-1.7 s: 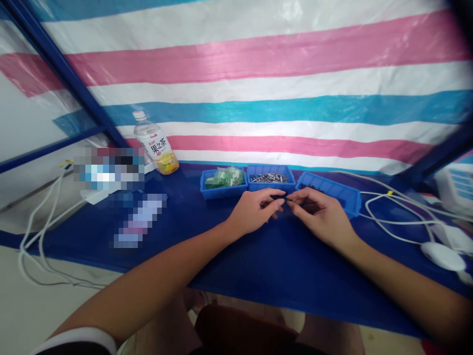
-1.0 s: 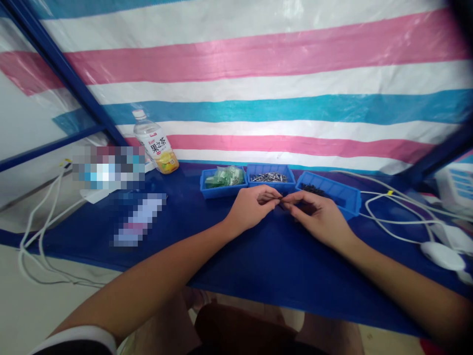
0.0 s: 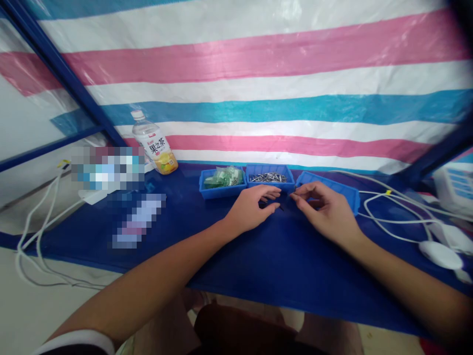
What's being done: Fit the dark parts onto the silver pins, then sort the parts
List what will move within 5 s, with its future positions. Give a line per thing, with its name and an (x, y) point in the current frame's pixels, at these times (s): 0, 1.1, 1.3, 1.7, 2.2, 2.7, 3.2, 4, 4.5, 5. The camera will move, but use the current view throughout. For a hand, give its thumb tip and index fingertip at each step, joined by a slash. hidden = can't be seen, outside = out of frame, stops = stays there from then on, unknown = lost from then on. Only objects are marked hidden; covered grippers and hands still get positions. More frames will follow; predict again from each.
small dark sleeve: (289, 196) (281, 204) (281, 205) (281, 203) (282, 204) (285, 201) (283, 201) (284, 204) (288, 206) hidden
left hand: (279, 207)/(284, 192) (275, 212)/(279, 216) (273, 211)/(279, 214) (271, 208)/(277, 212) (278, 208)/(283, 201) (282, 202)/(286, 199) (280, 205)/(283, 199) (284, 207)/(283, 189) (287, 210)/(288, 192) (273, 187)/(273, 179)
right hand: (294, 198)/(296, 197) (286, 210)/(281, 205) (285, 210)/(281, 205) (287, 210)/(281, 205) (283, 209)/(285, 206) (285, 205)/(284, 203) (285, 204)/(286, 202) (284, 208)/(287, 202) (283, 211)/(280, 212) (301, 185)/(296, 190)

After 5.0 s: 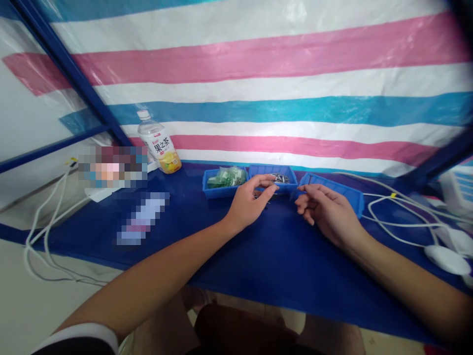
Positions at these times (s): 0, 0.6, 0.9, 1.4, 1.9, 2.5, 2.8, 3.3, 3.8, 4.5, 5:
small dark sleeve: hidden hidden hidden hidden hidden (279, 205) (280, 203) (283, 202) (286, 204) (286, 202) (289, 201)
left hand: (276, 188)/(276, 179) (272, 185)/(275, 179) (273, 186)/(277, 180) (275, 187)/(278, 182) (274, 188)/(278, 184) (285, 196)/(286, 197) (281, 189)/(280, 189) (284, 205)/(283, 195) (287, 205)/(283, 194) (282, 207)/(287, 191) (285, 205)/(289, 193)
right hand: (304, 186)/(298, 190) (274, 226)/(258, 212) (275, 224)/(258, 216) (279, 215)/(270, 218) (286, 211)/(273, 209) (289, 215)/(277, 217) (288, 216)/(277, 211) (291, 209)/(281, 203) (289, 209)/(283, 202) (290, 209)/(287, 200) (294, 205)/(290, 199)

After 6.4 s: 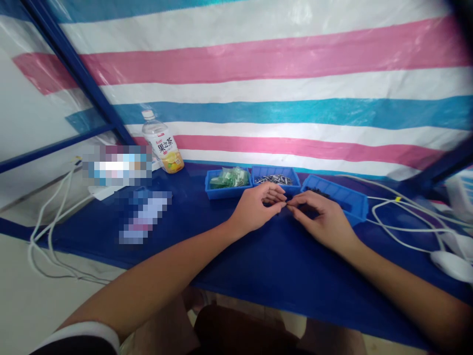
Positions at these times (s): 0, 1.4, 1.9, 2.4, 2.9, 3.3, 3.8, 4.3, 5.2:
left hand: (285, 206)/(285, 195) (284, 206)/(283, 199) (285, 206)/(285, 199) (288, 206)/(286, 191) (282, 214)/(289, 210) (275, 207)/(285, 208) (272, 208)/(285, 208) (279, 204)/(294, 194) (284, 201)/(288, 194)
right hand: (293, 209)/(288, 207) (292, 208)/(290, 196) (291, 208)/(287, 207) (291, 205)/(288, 208) (309, 187)/(303, 192) (311, 187)/(305, 199) (301, 194)/(294, 205) (288, 209)/(287, 206) (294, 208)/(293, 200)

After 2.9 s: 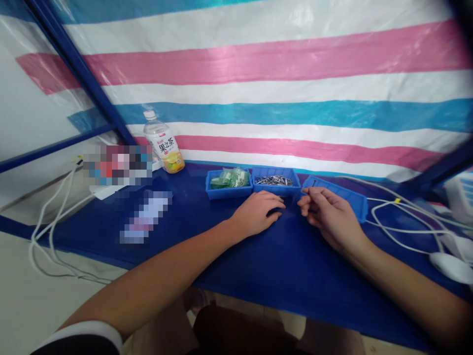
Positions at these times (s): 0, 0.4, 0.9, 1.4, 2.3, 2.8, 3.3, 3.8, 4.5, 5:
small dark sleeve: hidden hidden hidden hidden hidden (289, 203) (286, 202) (287, 204) (295, 196) hidden
left hand: (282, 215)/(289, 211) (275, 208)/(285, 209) (273, 209)/(285, 209) (280, 204)/(294, 195) (284, 202)/(288, 195) (286, 206)/(295, 198) (284, 203)/(284, 198) (285, 209)/(283, 201) (282, 204)/(283, 189) (277, 192)/(278, 185)
right hand: (309, 188)/(304, 193) (312, 188)/(305, 200) (302, 195)/(295, 206) (288, 210)/(288, 207) (294, 209)/(293, 201) (291, 207)/(293, 207) (291, 207)/(289, 204) (291, 207)/(288, 205) (296, 197)/(295, 200) (296, 202)/(293, 209)

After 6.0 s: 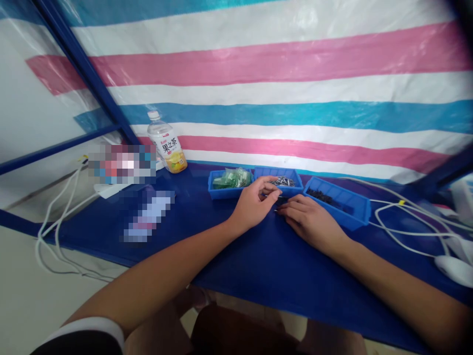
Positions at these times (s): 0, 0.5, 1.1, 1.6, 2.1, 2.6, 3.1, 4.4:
thin silver pin: (277, 208) (285, 204) (286, 203) (285, 199) (285, 205) hidden hidden hidden
left hand: (280, 192)/(279, 180) (281, 194)/(281, 184) (286, 204)/(295, 198) (285, 202)/(279, 197) (288, 205)/(282, 196) (281, 188)/(279, 178) (279, 188)/(279, 179) (272, 195)/(282, 183)
right hand: (285, 217)/(272, 216) (289, 210)/(278, 201) (295, 207)/(290, 206) (296, 207)/(294, 202) (290, 211)/(288, 212) (294, 189)/(292, 203) (282, 214)/(278, 201) (289, 210)/(286, 207)

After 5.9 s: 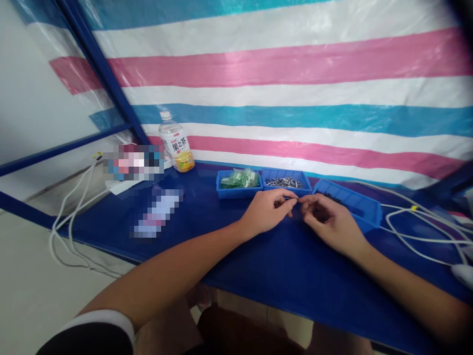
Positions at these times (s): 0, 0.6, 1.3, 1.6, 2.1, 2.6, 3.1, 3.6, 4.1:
left hand: (297, 202)/(300, 200) (299, 209)/(304, 202) (295, 210)/(290, 200) (294, 207)/(298, 193) (293, 201)/(294, 189) (285, 192)/(291, 186) (288, 193)/(292, 187) (298, 206)/(299, 204) (302, 208)/(300, 198)
right hand: (304, 213)/(299, 204) (301, 210)/(300, 208) (300, 210)/(297, 209) (297, 211)/(299, 207) (312, 198)/(310, 205) (304, 210)/(297, 209) (307, 218)/(300, 221) (303, 210)/(302, 208) (300, 215)/(301, 209)

